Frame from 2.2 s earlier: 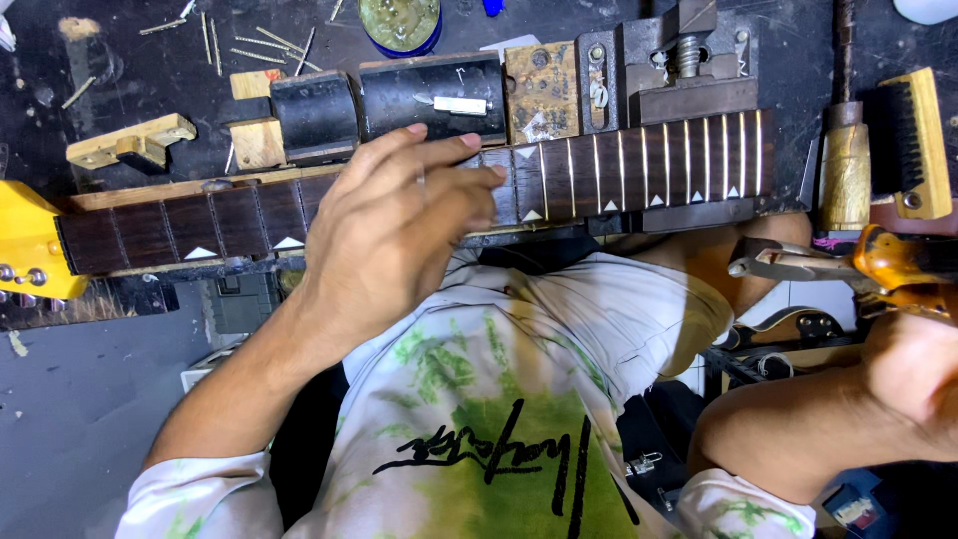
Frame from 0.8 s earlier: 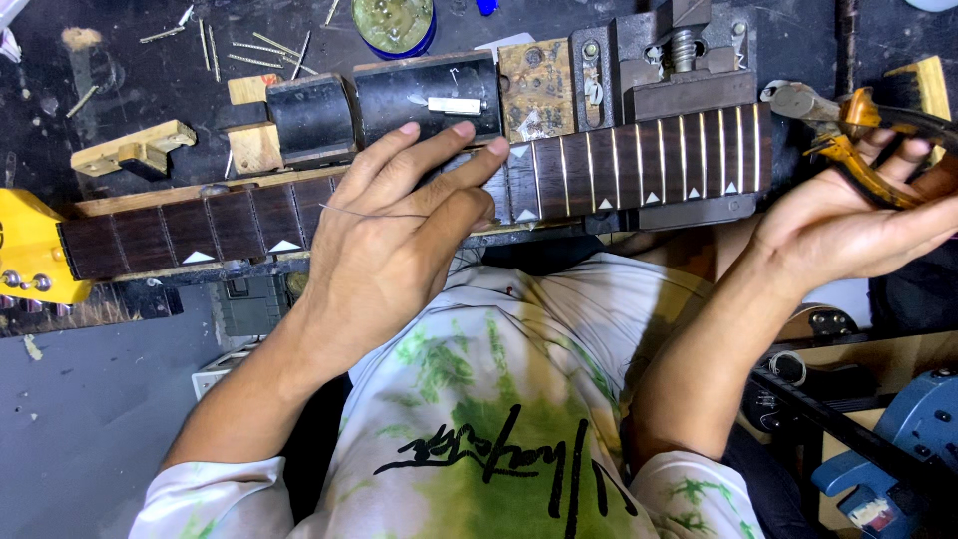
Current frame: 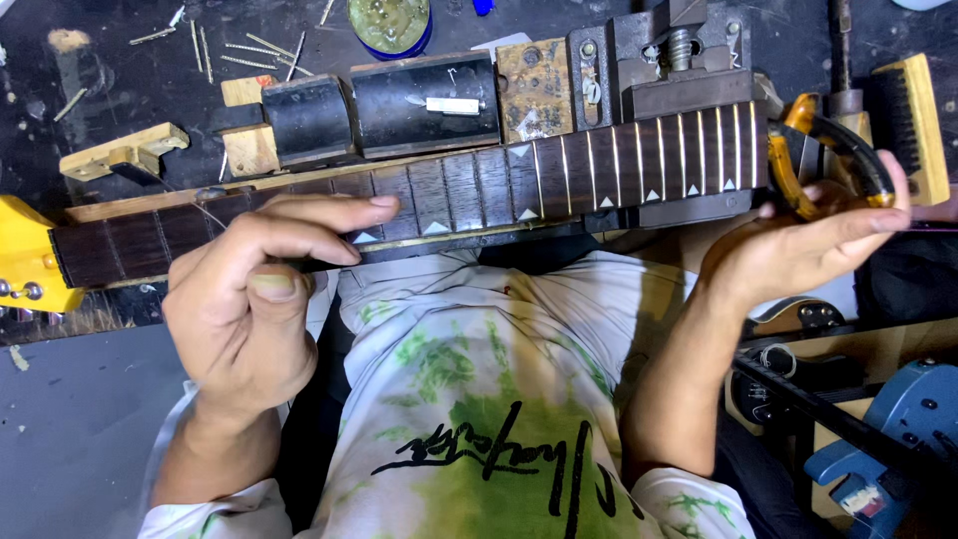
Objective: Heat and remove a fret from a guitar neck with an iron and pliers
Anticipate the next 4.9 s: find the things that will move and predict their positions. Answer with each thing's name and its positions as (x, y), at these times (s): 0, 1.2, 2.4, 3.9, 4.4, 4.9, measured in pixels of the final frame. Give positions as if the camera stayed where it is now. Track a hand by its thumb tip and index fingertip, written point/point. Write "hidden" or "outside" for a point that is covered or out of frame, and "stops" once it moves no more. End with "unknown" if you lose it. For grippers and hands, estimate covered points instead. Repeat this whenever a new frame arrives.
orange-handled cutting pliers: (796, 132) (780, 110) (776, 102) (773, 81) (766, 54) (766, 54)
thin solder wire: (217, 222) (412, 258) (416, 282) (336, 203) (349, 316) hidden
left hand: (281, 282)/(348, 259) (519, 299)/(480, 269) (525, 284)/(480, 274) (440, 279)/(442, 275) (303, 427)/(433, 405) (334, 438)/(408, 470)
right hand: (892, 230)/(874, 159) (841, 203)/(837, 157) (835, 197)/(825, 153) (812, 174)/(812, 146) (756, 198)/(782, 182) (432, 412)/(429, 392)

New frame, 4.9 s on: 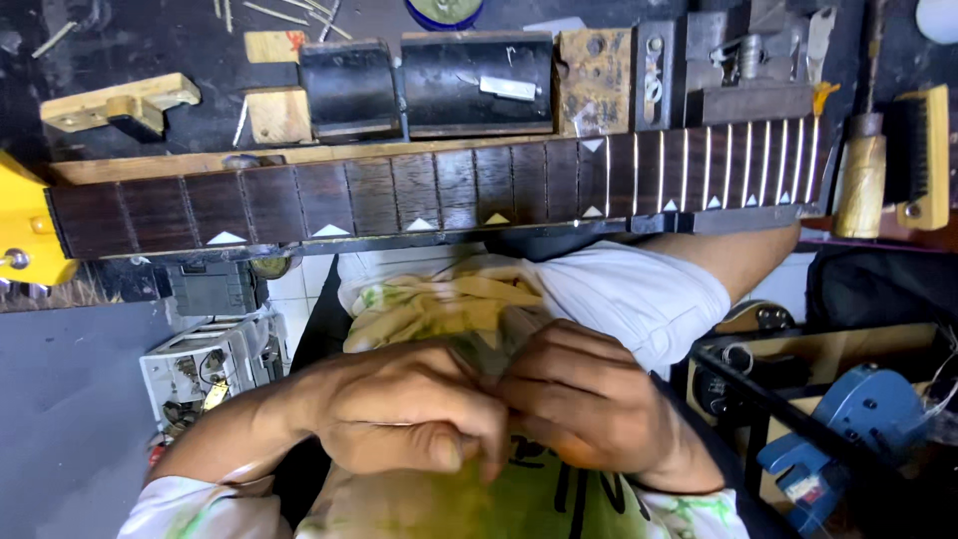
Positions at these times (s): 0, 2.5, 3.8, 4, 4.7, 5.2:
blue soldering iron: hidden outside (854, 80) (854, 80) (849, 81) (845, 84)
thin solder wire: hidden (206, 277) (519, 250) stops
left hand: (451, 453)/(490, 477) (181, 314)/(235, 273) (577, 163)/(581, 152) (580, 157)/(580, 150) (575, 159)/(581, 150) (574, 163)/(583, 152)
right hand: (507, 415)/(495, 393) outside (918, 58)/(896, 52) (910, 58)/(889, 52) (902, 65)/(882, 54) (901, 65)/(877, 52)

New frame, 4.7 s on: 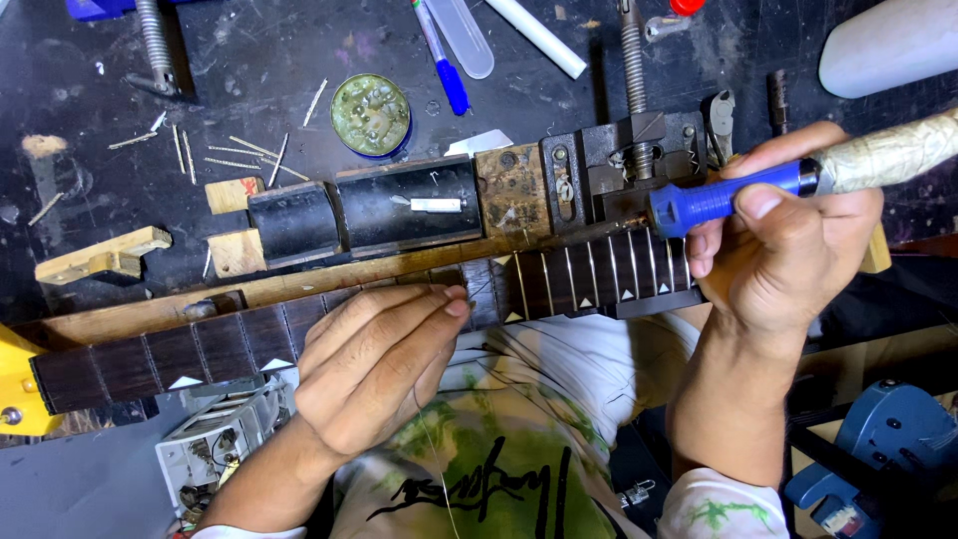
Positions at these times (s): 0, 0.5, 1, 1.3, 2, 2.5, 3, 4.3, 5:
blue soldering iron: (711, 202) (709, 204) (708, 209) (707, 211) (697, 222) (693, 235) (694, 235) (694, 224) (698, 216)
thin solder wire: (415, 401) (415, 402) (416, 401) (415, 401) (401, 413) (397, 423) (397, 425) (403, 413) (405, 406)
left hand: (464, 309)/(463, 307) (462, 313)/(465, 308) (465, 320)/(467, 313) (467, 326)/(468, 318) (456, 332)/(455, 322) (469, 346)/(468, 341) (468, 353)/(471, 346) (462, 333)/(465, 327) (461, 325)/(465, 318)
right hand: (746, 192)/(735, 177) (744, 193)/(732, 175) (745, 196)/(732, 179) (746, 198)/(732, 181) (733, 202)/(718, 183) (729, 219)/(713, 196) (730, 220)/(714, 195) (731, 205)/(712, 187) (733, 201)/(712, 180)

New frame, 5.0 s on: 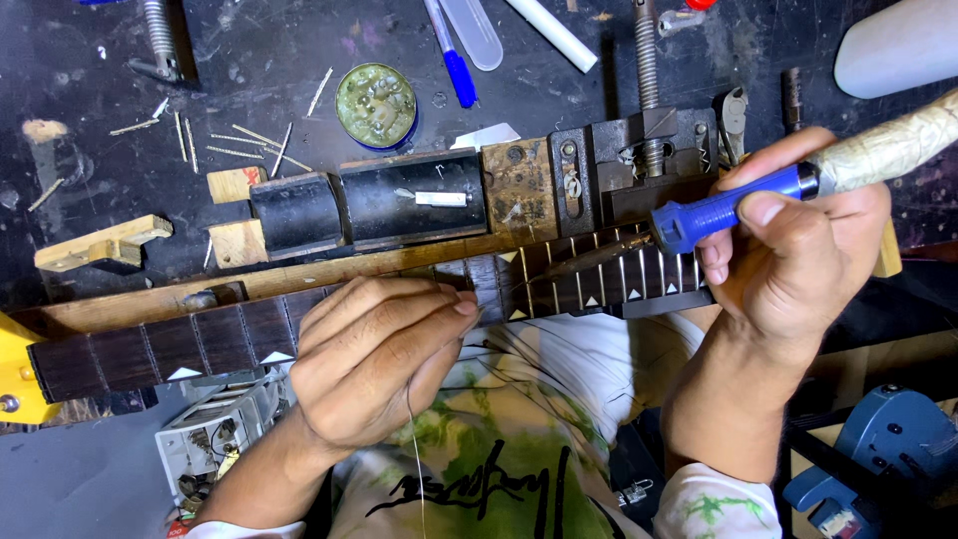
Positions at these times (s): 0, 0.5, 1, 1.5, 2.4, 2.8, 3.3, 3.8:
thin solder wire: (409, 401) (417, 390) (420, 386) (423, 384) (424, 382) (426, 381) (428, 371) (434, 366)
left hand: (468, 320)/(471, 313) (473, 311)/(474, 301) (475, 304)/(474, 299) (480, 302)/(476, 295) (473, 302)/(476, 292) (473, 299)/(476, 290) (474, 288)/(477, 283) (474, 283)/(479, 280)

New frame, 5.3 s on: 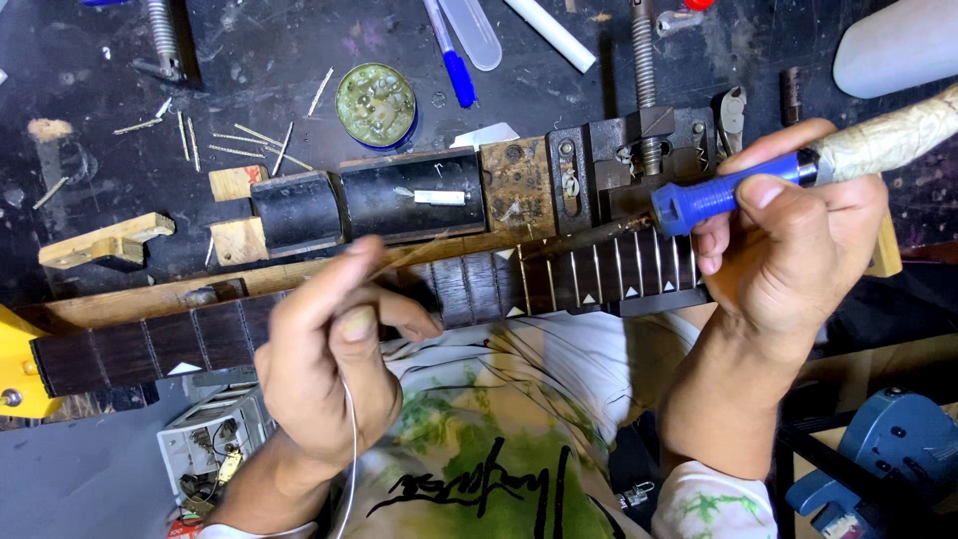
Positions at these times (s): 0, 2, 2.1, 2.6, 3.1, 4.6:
left hand: (356, 318)/(358, 244) outside outside/(443, 520) (433, 358)/(442, 358) (445, 369)/(432, 385) (370, 319)/(392, 287)
right hand: (748, 182)/(729, 172) (770, 177)/(741, 171) (767, 176)/(738, 166) (759, 169)/(732, 162) stops

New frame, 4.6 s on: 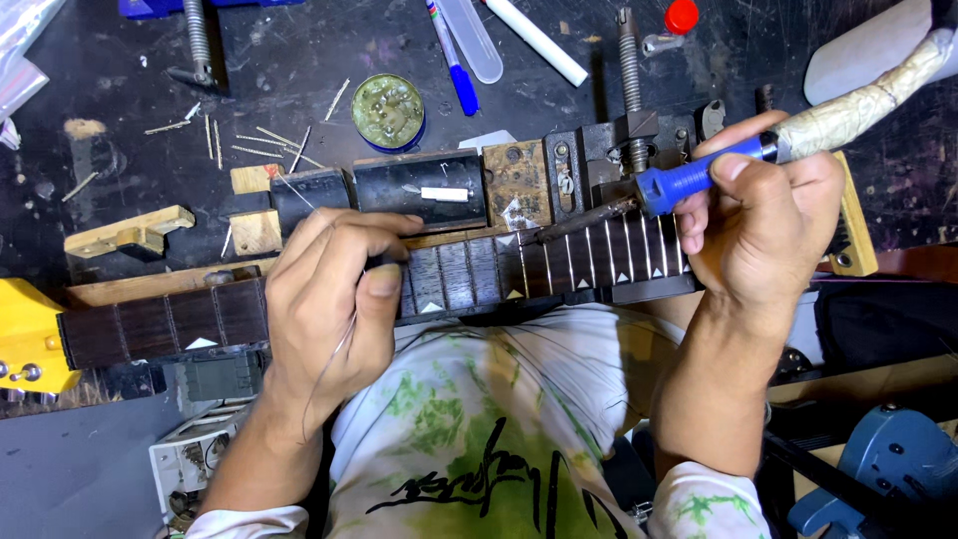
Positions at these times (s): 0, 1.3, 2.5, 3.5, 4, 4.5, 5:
blue soldering iron: (689, 180) (687, 194) (691, 204) (685, 210) stops
thin solder wire: (347, 332) (329, 361) (379, 360) (403, 346) stops
left hand: (384, 270)/(400, 259) (368, 257)/(390, 242) (378, 367)/(419, 392) (485, 358)/(445, 386) (494, 356)/(451, 385) stops
right hand: (722, 160)/(700, 152) (718, 174)/(700, 168) (721, 188)/(702, 179) (713, 195)/(695, 183) stops

